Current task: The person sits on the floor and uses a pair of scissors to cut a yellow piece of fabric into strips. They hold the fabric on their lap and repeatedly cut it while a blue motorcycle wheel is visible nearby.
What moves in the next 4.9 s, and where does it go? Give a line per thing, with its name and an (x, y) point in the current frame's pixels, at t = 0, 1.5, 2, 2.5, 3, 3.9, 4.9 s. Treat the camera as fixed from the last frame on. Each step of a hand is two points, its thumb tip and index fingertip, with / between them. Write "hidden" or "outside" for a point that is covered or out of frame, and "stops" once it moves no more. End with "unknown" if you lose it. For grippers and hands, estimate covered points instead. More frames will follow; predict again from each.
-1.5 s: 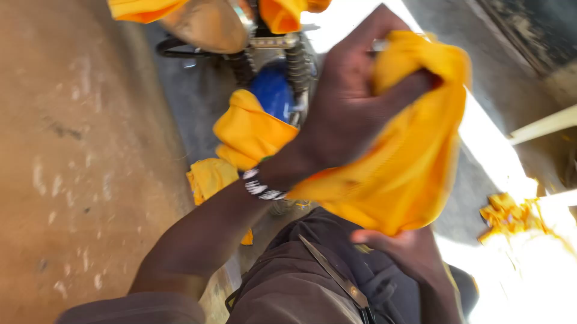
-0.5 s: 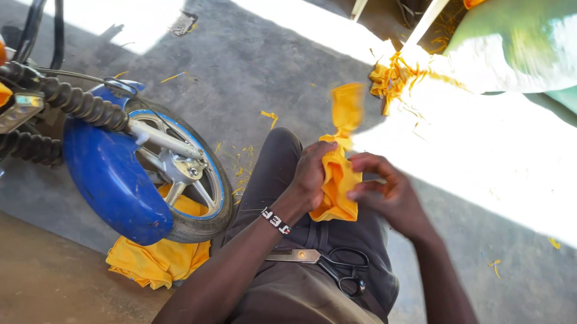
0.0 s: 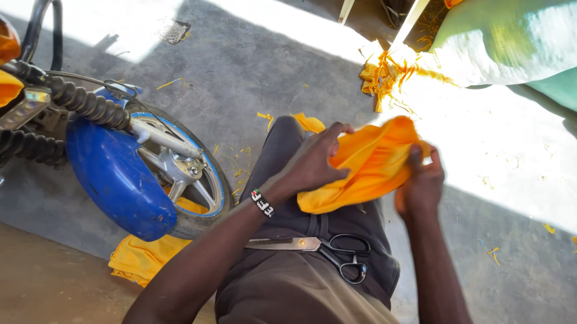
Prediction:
yellow fabric piece: (370, 164) (452, 118) (323, 179) (331, 183) (328, 185) (322, 178) (332, 179)
black-handled scissors: (305, 244) (305, 244) (305, 244) (301, 247) (302, 242) (324, 157) (354, 163)
left hand: (353, 169)/(349, 134) (373, 81)/(386, 94) (261, 176)/(261, 168) (277, 173)/(274, 172) (262, 167)/(267, 171) (251, 160)/(256, 163) (276, 158)/(280, 158)

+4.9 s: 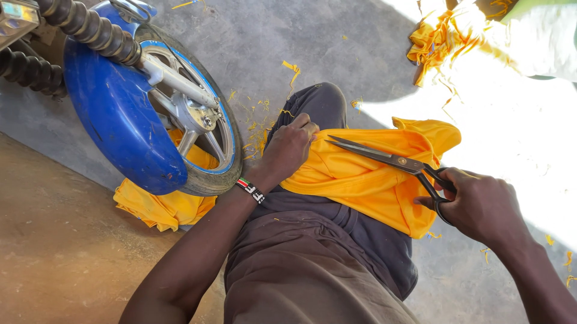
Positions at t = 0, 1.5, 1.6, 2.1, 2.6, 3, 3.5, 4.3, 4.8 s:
yellow fabric piece: (371, 173) (368, 176) (372, 177) (364, 169) (362, 169) (356, 165) (355, 162) (353, 169) (357, 172)
black-handled scissors: (403, 162) (452, 105) (458, 105) (466, 123) (433, 112) (418, 111) (363, 94) (396, 163) (394, 161)
left hand: (312, 135)/(315, 136) (411, 147)/(415, 140) (410, 141)/(415, 141) outside (314, 107)/(317, 115) (220, 36)/(221, 31) (302, 160)/(288, 145) (275, 156)/(280, 131) (327, 165)/(334, 164)
right hand: (418, 201)/(447, 193) (425, 151)/(432, 145) (430, 153)/(437, 146) (440, 169)/(445, 164) (420, 160)/(425, 153) (411, 151)/(416, 143) (362, 135)/(373, 129) (389, 195)/(398, 193) (386, 195)/(396, 193)

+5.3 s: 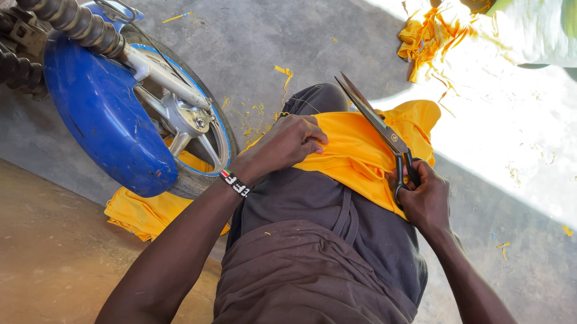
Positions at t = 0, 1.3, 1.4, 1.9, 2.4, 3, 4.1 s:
yellow fabric piece: (359, 151) (364, 158) (366, 157) (365, 155) (367, 158) (365, 159) (387, 136)
black-handled scissors: (393, 139) (395, 159) (400, 156) (402, 152) (401, 153) (381, 151) (489, 51)
left hand: (324, 145)/(329, 142) (303, 125)/(312, 126) (281, 103)/(296, 101) (306, 126)/(311, 118) (299, 128)/(299, 131) (309, 136)/(303, 136) (304, 113)/(315, 95)
right hand: (389, 176)/(402, 174) (421, 201)/(458, 192) (421, 199)/(458, 192) (420, 192)/(451, 188) (420, 195)/(449, 184) (420, 186)/(433, 172) (462, 117)/(471, 105)

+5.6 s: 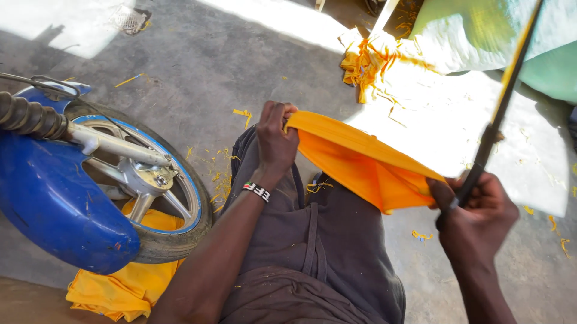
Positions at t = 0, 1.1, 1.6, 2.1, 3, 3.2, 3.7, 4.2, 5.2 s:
yellow fabric piece: (370, 164) (310, 188) (307, 187) (300, 187) (305, 185) (303, 185) (293, 185) (286, 180) (318, 179)
black-handled scissors: (491, 133) (364, 189) (389, 219) (370, 212) (354, 207) (353, 209) (300, 174) (272, 163) (396, 192)
left hand: (287, 124)/(295, 112) (296, 207)/(305, 190) (295, 196)/(294, 199) (285, 203)/(289, 204) (288, 199)/(285, 203) (285, 199)/(287, 201) (230, 226)/(227, 194) (224, 186)/(216, 169) (253, 160)/(253, 148)
right hand: (429, 182)/(452, 185) (370, 237)/(390, 228) (405, 267)/(430, 251) (400, 248)/(418, 233) (392, 244)/(405, 225) (401, 247)/(403, 229) (311, 224)/(329, 209) (294, 198)/(299, 186) (380, 229)/(397, 233)

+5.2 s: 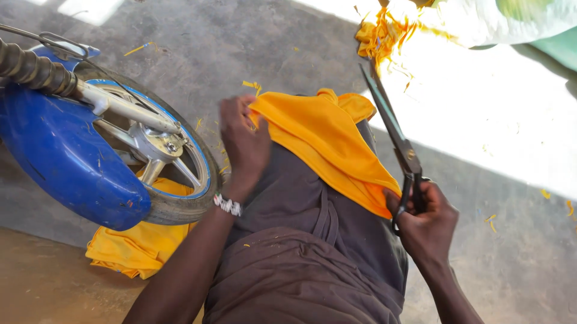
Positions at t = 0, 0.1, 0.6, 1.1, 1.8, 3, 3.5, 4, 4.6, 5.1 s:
yellow fabric piece: (326, 140) (324, 141) (328, 136) (331, 134) (329, 140) (339, 140) (336, 139) stops
black-handled scissors: (408, 155) (396, 155) (401, 174) (379, 185) (410, 217) (401, 221) (397, 219) (393, 217) (389, 213) (382, 206)
left hand: (260, 119)/(261, 105) (304, 152)/(307, 147) (395, 198)/(376, 183) (386, 195)/(378, 174) (370, 194)/(360, 180) (368, 201)/(361, 184) (362, 197)/(350, 169) (358, 198)/(343, 163) (356, 194)/(343, 163) (350, 188)/(336, 156)
right hand: (389, 193)/(406, 197) (375, 194)/(396, 197) (378, 211)/(397, 211) (369, 222)/(387, 220) (407, 267)/(443, 265) (395, 273)/(446, 269) (388, 271)/(432, 268) (387, 276)/(433, 266) (381, 262)/(428, 261) (370, 262)/(415, 252)

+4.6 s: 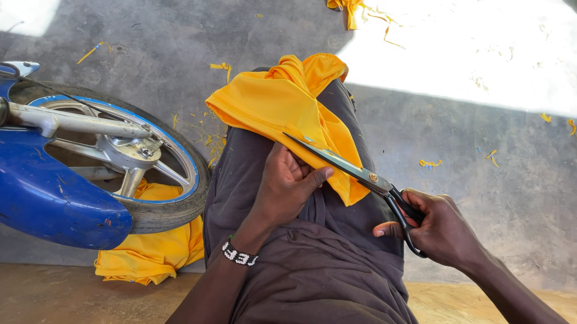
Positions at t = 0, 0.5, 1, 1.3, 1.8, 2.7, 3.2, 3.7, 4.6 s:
black-handled scissors: (373, 179) (364, 174) (353, 171) (351, 169) (349, 171) (344, 165) (341, 159) (341, 153) (353, 157)
left hand: (329, 170)/(312, 138) (320, 165)/(301, 133) (308, 159)/(293, 129) (309, 156)/(296, 129) (304, 158)/(287, 126) (300, 152)/(286, 116) (300, 147)/(281, 112) (302, 143)/(286, 112) (292, 123)/(277, 92)
right hand: (373, 231)/(420, 222) (359, 235)/(404, 217) (349, 234)/(389, 212) (355, 227)/(382, 216) (346, 233)/(384, 214) (344, 220)/(379, 208) (339, 218)/(374, 199) (337, 215)/(376, 193) (351, 214)/(389, 198)

